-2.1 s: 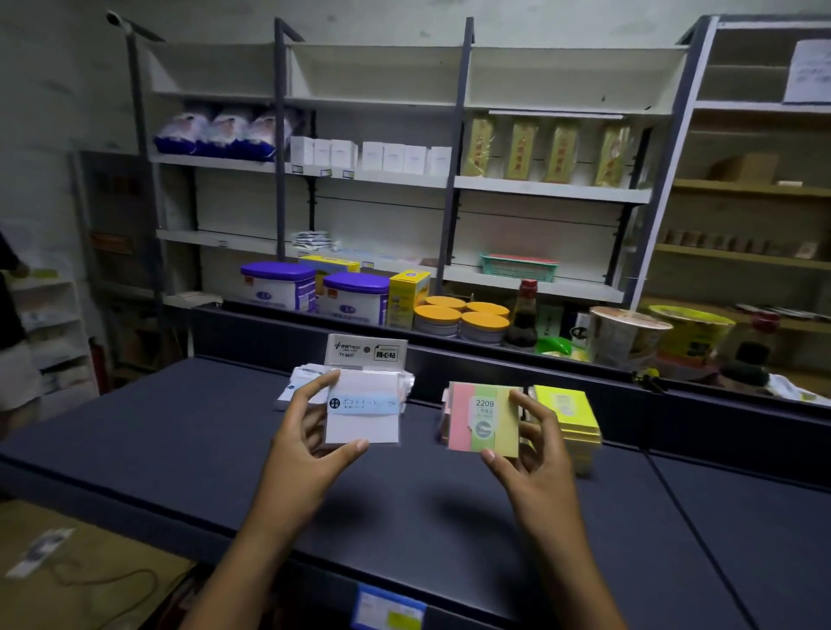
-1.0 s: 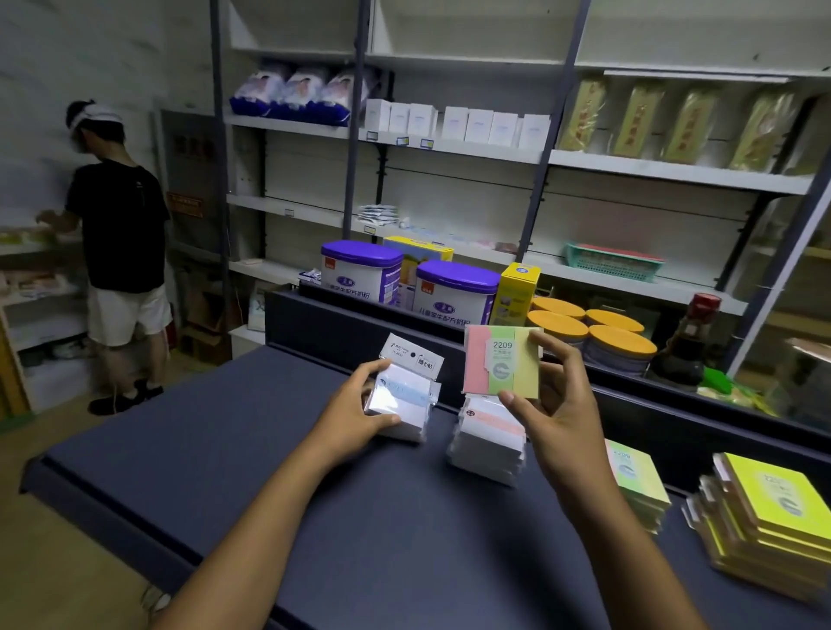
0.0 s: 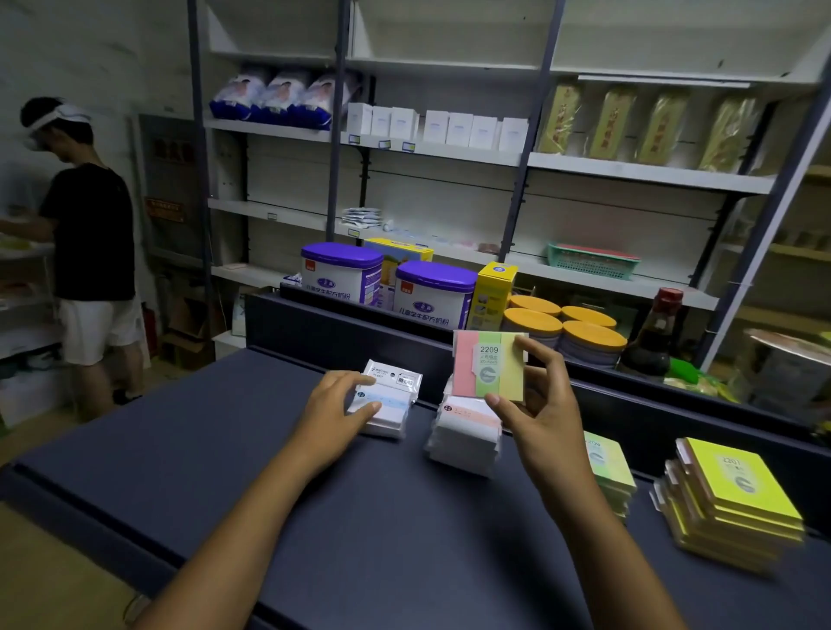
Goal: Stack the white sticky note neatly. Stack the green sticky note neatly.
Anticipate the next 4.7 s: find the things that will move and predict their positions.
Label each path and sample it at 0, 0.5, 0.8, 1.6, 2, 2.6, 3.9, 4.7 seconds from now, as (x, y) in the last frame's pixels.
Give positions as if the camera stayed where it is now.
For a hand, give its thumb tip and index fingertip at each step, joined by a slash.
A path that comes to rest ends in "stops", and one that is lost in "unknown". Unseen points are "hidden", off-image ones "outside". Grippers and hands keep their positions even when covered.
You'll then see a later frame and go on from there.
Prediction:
pink, green and yellow sticky note pack: (488, 365) (639, 402) (641, 417) (591, 448) (593, 446) (582, 441) stops
left hand: (374, 404)/(375, 383) (541, 392)/(527, 375) (562, 405)/(548, 386) (539, 409)/(532, 393) (545, 410)/(537, 393) (795, 515)/(773, 482) unknown
right hand: (486, 397)/(513, 343) (644, 438)/(680, 385) (644, 448)/(683, 395) (610, 461)/(610, 447) (609, 459)/(617, 437) outside unknown

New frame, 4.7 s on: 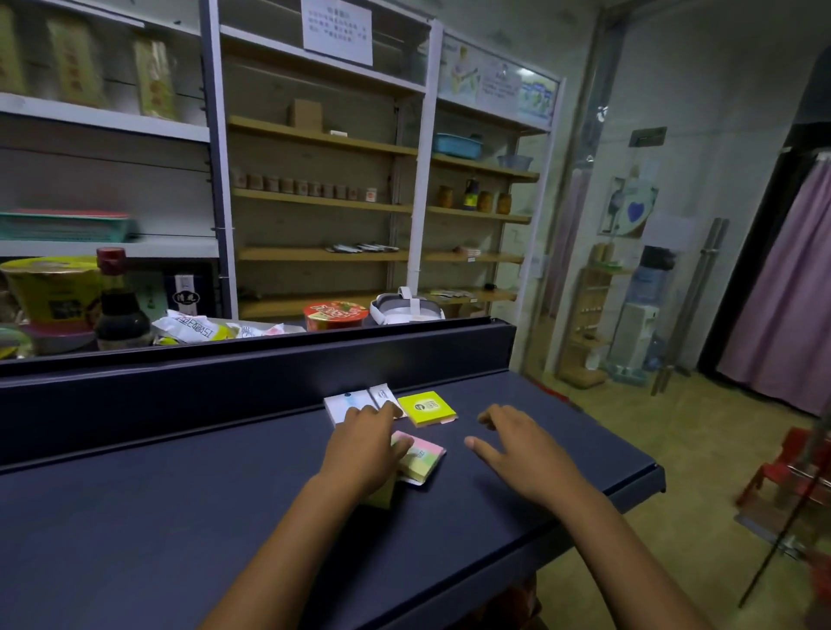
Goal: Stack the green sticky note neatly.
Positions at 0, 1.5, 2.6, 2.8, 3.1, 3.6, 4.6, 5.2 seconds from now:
pink, green and yellow sticky note pack: (415, 456) (367, 368) (366, 373) (327, 394) (190, 450) outside hidden hidden
yellow sticky note pack: (427, 408) (426, 406) (451, 412) (434, 420) (364, 455) (129, 555) outside outside
left hand: (409, 432)/(397, 410) (361, 389)/(352, 384) (356, 393)/(336, 386) (315, 418)/(284, 408) (154, 490)/(116, 487) outside unknown
right hand: (467, 434)/(479, 417) (432, 411)/(449, 404) (456, 450)/(471, 391) (443, 460)/(468, 396) (374, 510)/(395, 447) outside/(144, 563) unknown

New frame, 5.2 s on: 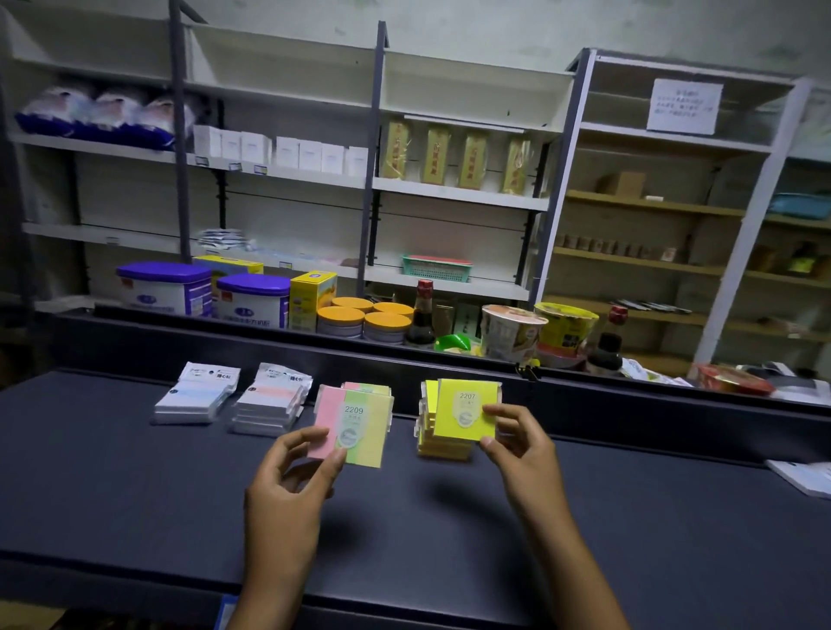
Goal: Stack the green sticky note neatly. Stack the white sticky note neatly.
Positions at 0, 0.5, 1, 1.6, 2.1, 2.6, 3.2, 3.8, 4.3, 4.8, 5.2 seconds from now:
pink, green and yellow sticky note pack: (352, 426) (350, 410) (359, 392) (370, 389) (370, 392) (364, 388) stops
yellow sticky note pack: (466, 409) (450, 389) stops
left hand: (342, 454)/(329, 437) (341, 431)/(329, 412) (354, 409)/(342, 394) (369, 385)/(357, 379) (366, 393)/(353, 388) (527, 425)/(507, 405) outside outside outside outside outside/(830, 458)
right hand: (481, 441)/(480, 414) (470, 400)/(462, 384) (471, 392)/(470, 376) (459, 375)/(464, 355) (474, 386)/(479, 367) (573, 446)/(585, 416) outside outside outside outside outside

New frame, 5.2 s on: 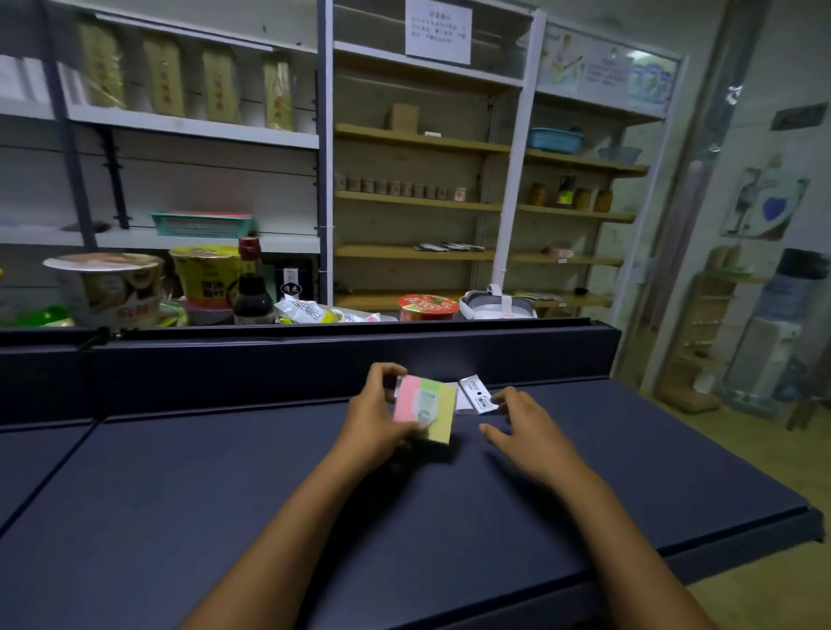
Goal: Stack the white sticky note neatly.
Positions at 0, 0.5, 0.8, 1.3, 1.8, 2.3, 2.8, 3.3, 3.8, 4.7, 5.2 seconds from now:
pink, green and yellow sticky note pack: (425, 408) (407, 362) (398, 358) (392, 356) (373, 393) (162, 456) outside outside outside outside outside
white sticky note pack with blue label: (469, 396) (451, 397) (449, 394) (462, 395) (467, 403) (380, 422) (242, 439) (38, 434) outside outside outside
left hand: (425, 430)/(407, 378) (411, 386)/(381, 336) (405, 379)/(374, 329) (398, 376)/(366, 327) (377, 420)/(344, 358) (153, 501)/(97, 442) outside outside outside outside outside
right hand: (480, 425)/(493, 403) (444, 407)/(479, 399) (422, 408)/(470, 396) (464, 434)/(478, 385) (473, 465)/(490, 389) (362, 516)/(356, 466) (186, 533)/(158, 520) outside outside outside outside

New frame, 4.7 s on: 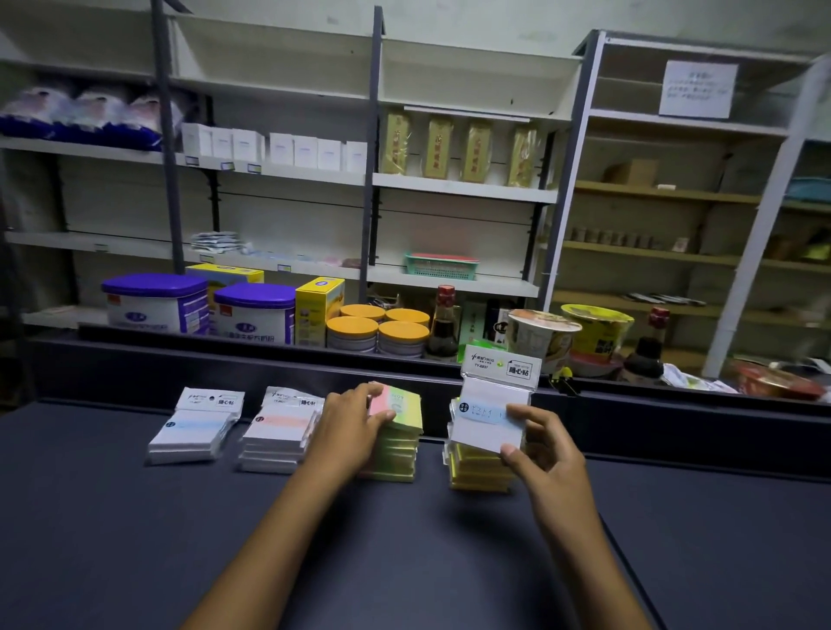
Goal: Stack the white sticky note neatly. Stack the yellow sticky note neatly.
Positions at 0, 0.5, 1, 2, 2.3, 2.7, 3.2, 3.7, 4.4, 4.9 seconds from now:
yellow sticky note pack: (484, 417) (484, 417) (484, 417) (484, 417) (484, 417) (484, 417) (484, 417) (484, 417) (489, 415) (504, 464)
white sticky note pack with blue label: (493, 401) (467, 404) (335, 388) (206, 417) (200, 415) (193, 415) stops
stack of yellow sticky note packs: (478, 465) (478, 465) (478, 465) (478, 465) (478, 465) (478, 465) (478, 465) (478, 465) (487, 443) (497, 449)
left hand: (389, 405)/(380, 381) (375, 406)/(368, 389) (220, 425)/(212, 415) (96, 413)/(97, 406) (109, 410)/(112, 403) (198, 411)/(197, 398) (371, 440)/(361, 429) (469, 430)/(448, 438) (478, 417)/(457, 424) (500, 478)/(458, 410)
right hand: (503, 450)/(508, 413) (480, 453)/(483, 417) (339, 432)/(338, 395) (194, 422)/(201, 412) (192, 417)/(205, 402) (244, 429)/(260, 393) (425, 455)/(436, 423) (518, 454)/(528, 430) (502, 409)/(498, 429) (514, 466)/(509, 413)

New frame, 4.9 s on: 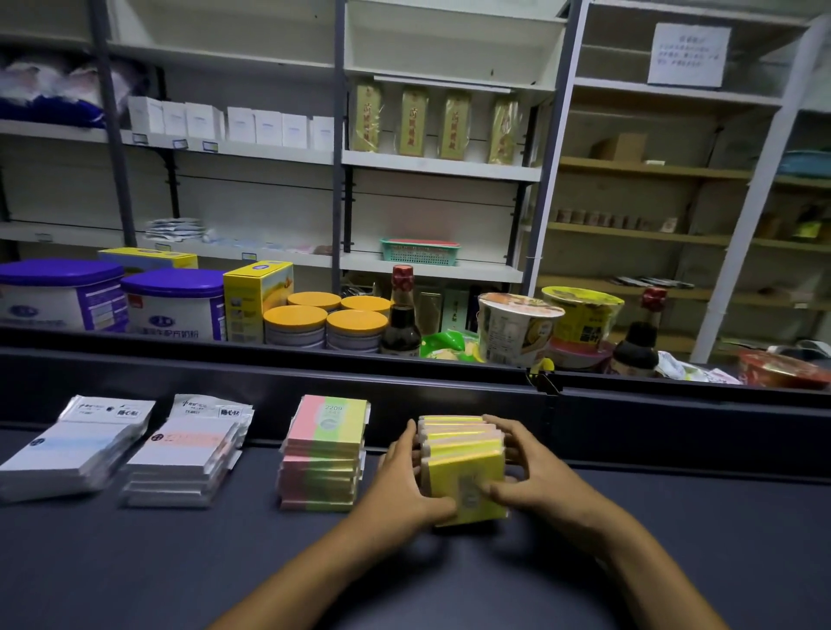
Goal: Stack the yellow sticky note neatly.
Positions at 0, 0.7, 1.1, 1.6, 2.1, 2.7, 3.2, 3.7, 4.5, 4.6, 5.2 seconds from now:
yellow sticky note pack: (466, 487) (455, 492) (453, 493) (456, 489) (457, 485) (457, 487) (469, 506) (464, 493) (466, 486) (463, 494) (476, 461)
stack of yellow sticky note packs: (461, 465) (454, 463) (452, 464) (453, 459) (454, 454) (454, 458) (466, 473) (462, 463) (464, 454) (461, 464) (467, 445)
left hand: (459, 509)/(414, 417) (455, 488)/(426, 419) (460, 492)/(428, 419) (451, 488)/(438, 422) (451, 494)/(441, 420) (460, 501)/(434, 421) (470, 506)/(432, 397) (448, 488)/(440, 415) (451, 486)/(425, 414) (453, 487)/(425, 419) (469, 481)/(435, 413)
right hand: (478, 491)/(476, 420) (445, 501)/(470, 416) (451, 495)/(448, 427) (447, 495)/(459, 425) (454, 494)/(460, 425) (455, 500)/(459, 430) (463, 521)/(469, 435) (457, 508)/(455, 428) (458, 505)/(462, 426) (458, 508)/(457, 435) (472, 490)/(486, 410)

